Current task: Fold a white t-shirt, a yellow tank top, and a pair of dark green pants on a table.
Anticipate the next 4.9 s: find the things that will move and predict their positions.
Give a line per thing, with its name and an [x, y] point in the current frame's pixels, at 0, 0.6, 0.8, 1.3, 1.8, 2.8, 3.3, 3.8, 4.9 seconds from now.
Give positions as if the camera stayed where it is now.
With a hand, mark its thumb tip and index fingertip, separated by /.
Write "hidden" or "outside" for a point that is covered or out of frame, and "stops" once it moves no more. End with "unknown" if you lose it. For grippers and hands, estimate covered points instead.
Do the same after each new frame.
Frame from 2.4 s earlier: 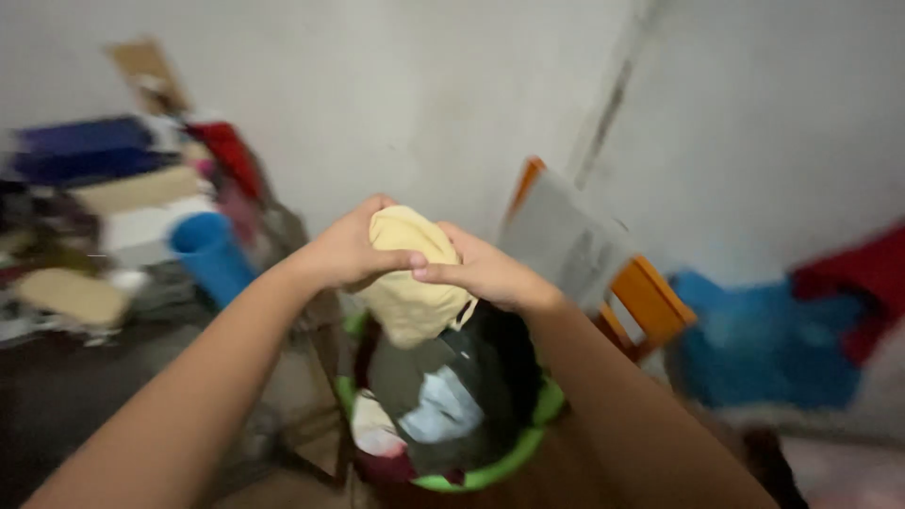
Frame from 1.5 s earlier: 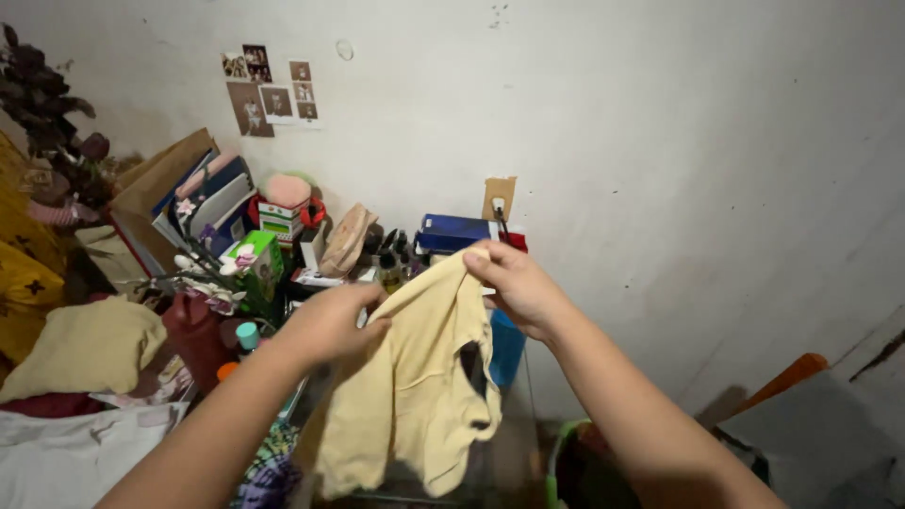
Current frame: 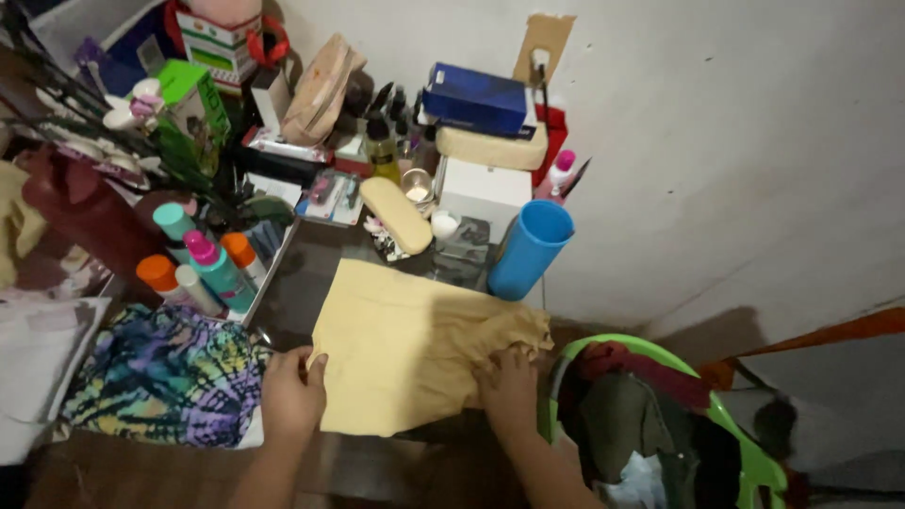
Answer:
yellow tank top: [417, 346] [416, 348] [421, 352] [448, 351] [420, 377] [413, 369] [496, 366] [400, 327] [430, 323]
left hand: [322, 357]/[309, 351] [316, 356]/[317, 355] [334, 362]/[342, 363] [378, 388]/[387, 390] [280, 351]/[313, 341] [403, 304]/[407, 316] [441, 288]/[475, 299] [345, 299]/[286, 243] [234, 274]/[219, 265]
right hand: [475, 372]/[490, 359] [479, 374]/[501, 347] [485, 372]/[500, 348] [390, 386]/[391, 381] [514, 356]/[485, 342] [448, 362]/[436, 357] [439, 292]/[413, 289] [494, 233]/[435, 241] [523, 286]/[551, 270]

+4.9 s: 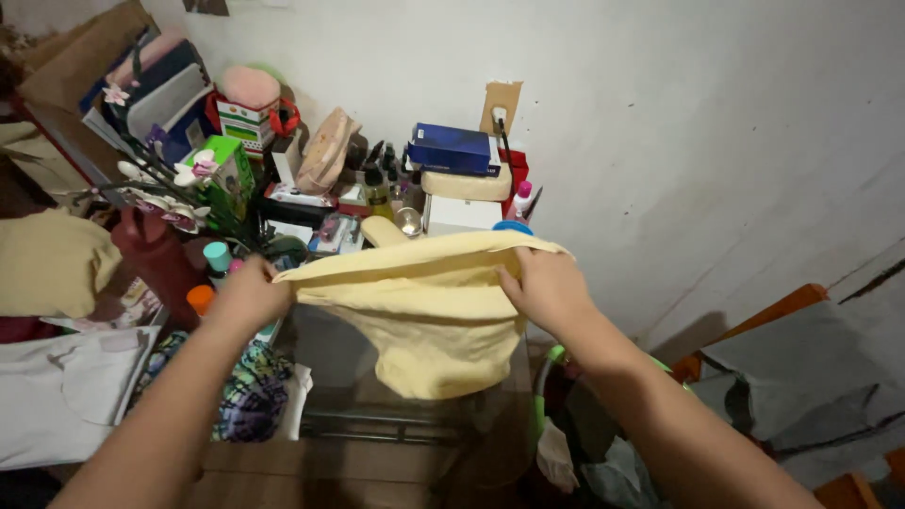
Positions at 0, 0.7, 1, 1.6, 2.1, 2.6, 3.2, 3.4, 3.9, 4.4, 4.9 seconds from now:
yellow tank top: [431, 311] [381, 331] [406, 339] [422, 334] [412, 231] [418, 420] [429, 391] [434, 391] [433, 355] [431, 355] [418, 344]
left hand: [284, 287]/[272, 282] [286, 282]/[290, 257] [269, 244]/[278, 247] [323, 207]/[333, 204] [272, 106]/[272, 132] [308, 417]/[312, 427] [360, 345]/[347, 327] [371, 348]/[367, 331] [359, 326]/[352, 295] [368, 391]/[355, 383] [357, 366]/[345, 355]
right hand: [495, 274]/[515, 263] [539, 230]/[532, 242] [557, 229]/[555, 246] [573, 193]/[557, 191] [638, 135]/[619, 148] [543, 401]/[530, 404] [509, 355]/[514, 349] [508, 361]/[514, 352] [513, 333]/[522, 313] [490, 403]/[508, 385] [500, 337]/[494, 337]

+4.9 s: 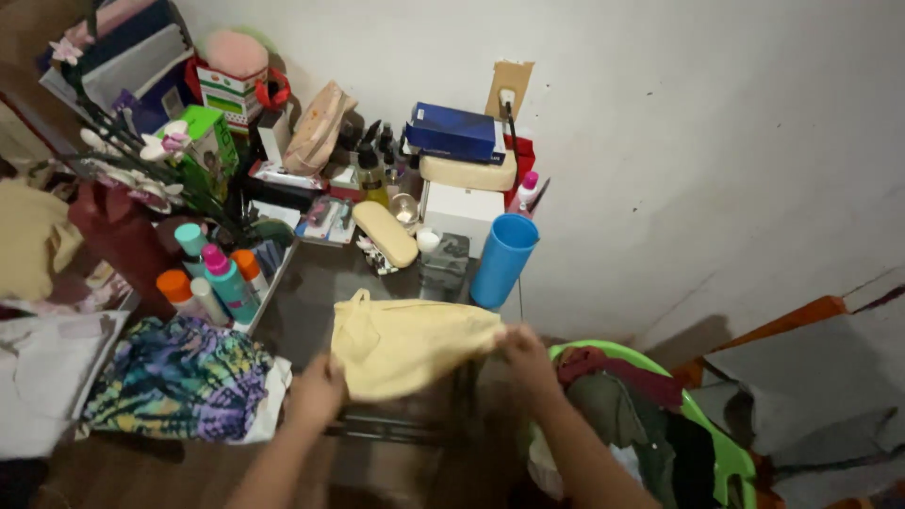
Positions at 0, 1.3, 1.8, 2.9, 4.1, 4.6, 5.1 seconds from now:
yellow tank top: [407, 345] [415, 297] [421, 371] [365, 374] [94, 362] outside outside
left hand: [341, 367]/[329, 354] [296, 238]/[292, 227] [318, 421]/[321, 404] [335, 374]/[317, 345] outside/[70, 311] outside outside
right hand: [496, 341]/[490, 340] [548, 270]/[550, 264] [516, 433]/[514, 424] [399, 369]/[416, 356] [135, 279]/[119, 282] outside outside

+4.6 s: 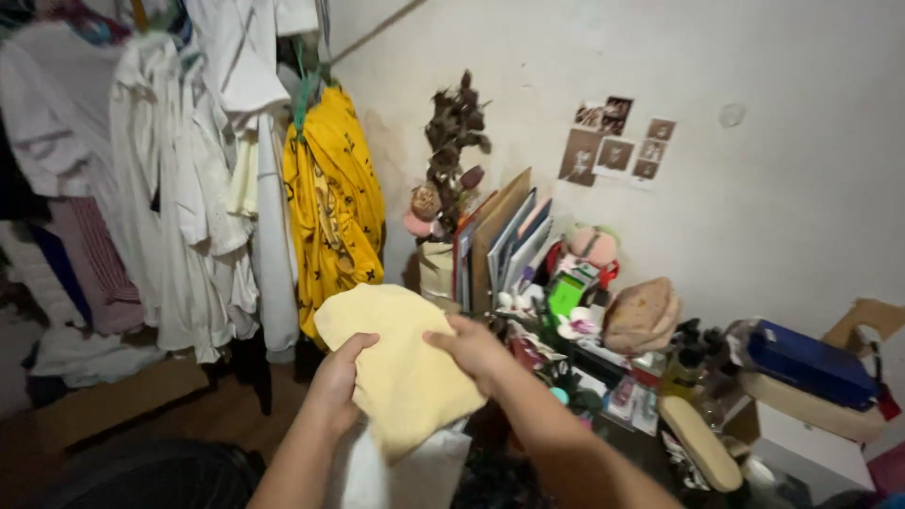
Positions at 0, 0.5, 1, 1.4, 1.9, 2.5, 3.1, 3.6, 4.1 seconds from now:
yellow tank top: [400, 363] [412, 350] [414, 344] [443, 359] stops
left hand: [374, 336]/[390, 330] [380, 362]/[392, 363] [390, 348]/[369, 325] [436, 311]/[427, 289] [684, 367]/[692, 347] outside outside outside outside
right hand: [425, 337]/[420, 328] [438, 330]/[436, 309] [442, 313]/[443, 304] [456, 309]/[460, 297] [720, 390]/[704, 360] outside outside outside outside

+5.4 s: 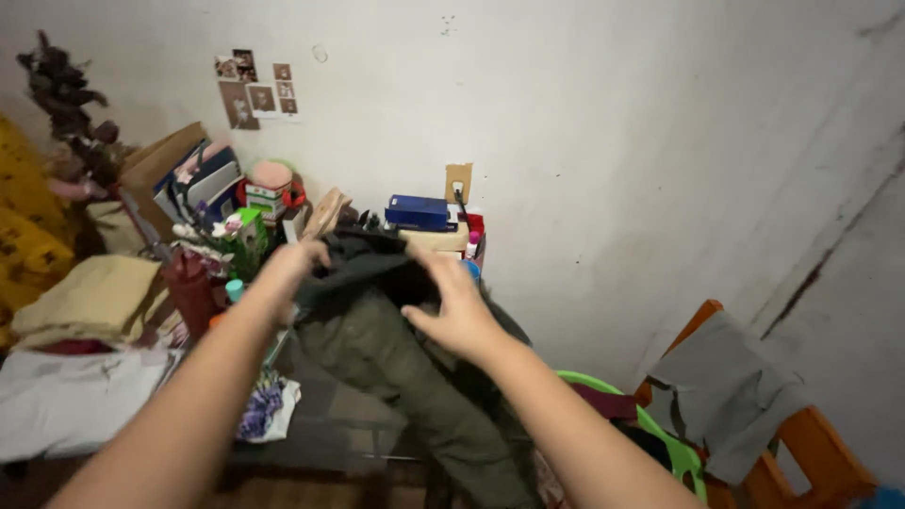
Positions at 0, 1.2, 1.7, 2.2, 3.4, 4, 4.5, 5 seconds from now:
dark green pants: [396, 353] [348, 359] [353, 348] [368, 345] [373, 362] [372, 365] [360, 348] [385, 358]
left hand: [328, 258]/[332, 259] [331, 298]/[349, 240] [377, 206]/[390, 188] [337, 234]/[356, 240] [333, 311]/[333, 285] [354, 265]/[369, 280] [267, 291]/[274, 306] [289, 264]/[307, 266]
right hand: [400, 317]/[402, 260] [376, 283]/[379, 257] [361, 223]/[364, 208] [312, 250]/[327, 225] [403, 301]/[395, 302] [366, 277]/[350, 279] [447, 255]/[435, 253] [512, 308]/[525, 305]

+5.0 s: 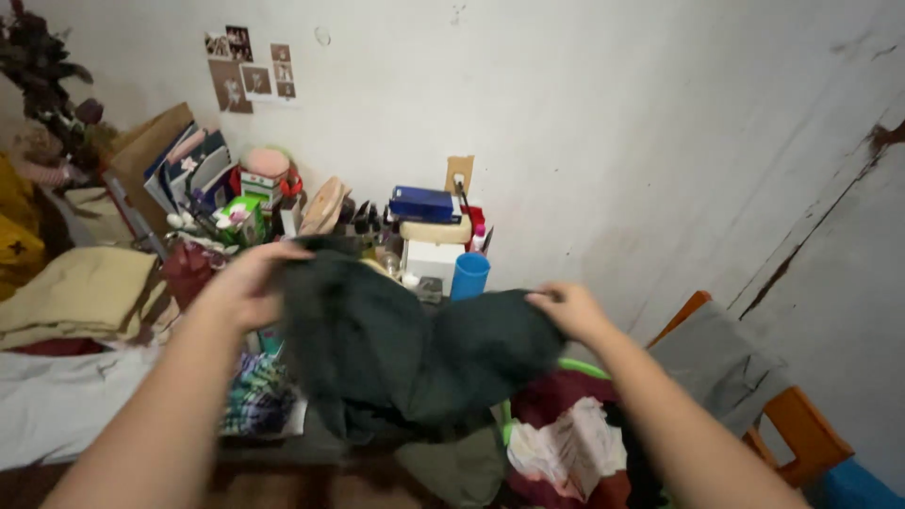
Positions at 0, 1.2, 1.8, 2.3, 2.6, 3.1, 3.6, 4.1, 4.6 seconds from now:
dark green pants: [410, 353] [375, 364] [395, 338] [387, 338] [374, 360] [371, 339] [379, 360] [396, 345] [376, 332]
left hand: [303, 257]/[320, 259] [363, 245]/[373, 260] [401, 272]/[407, 247] [340, 236]/[355, 230] [347, 306]/[347, 271] [333, 217]/[356, 211] [371, 289]/[376, 278] [365, 282]/[387, 290] [308, 283]/[331, 279]
right hand: [530, 298]/[540, 295] [410, 301]/[415, 311] [371, 282]/[359, 263] [380, 233]/[373, 253] [372, 265]/[375, 259] [361, 244]/[348, 237] [340, 255]/[328, 244] [404, 345]/[389, 327] [335, 321]/[326, 303]

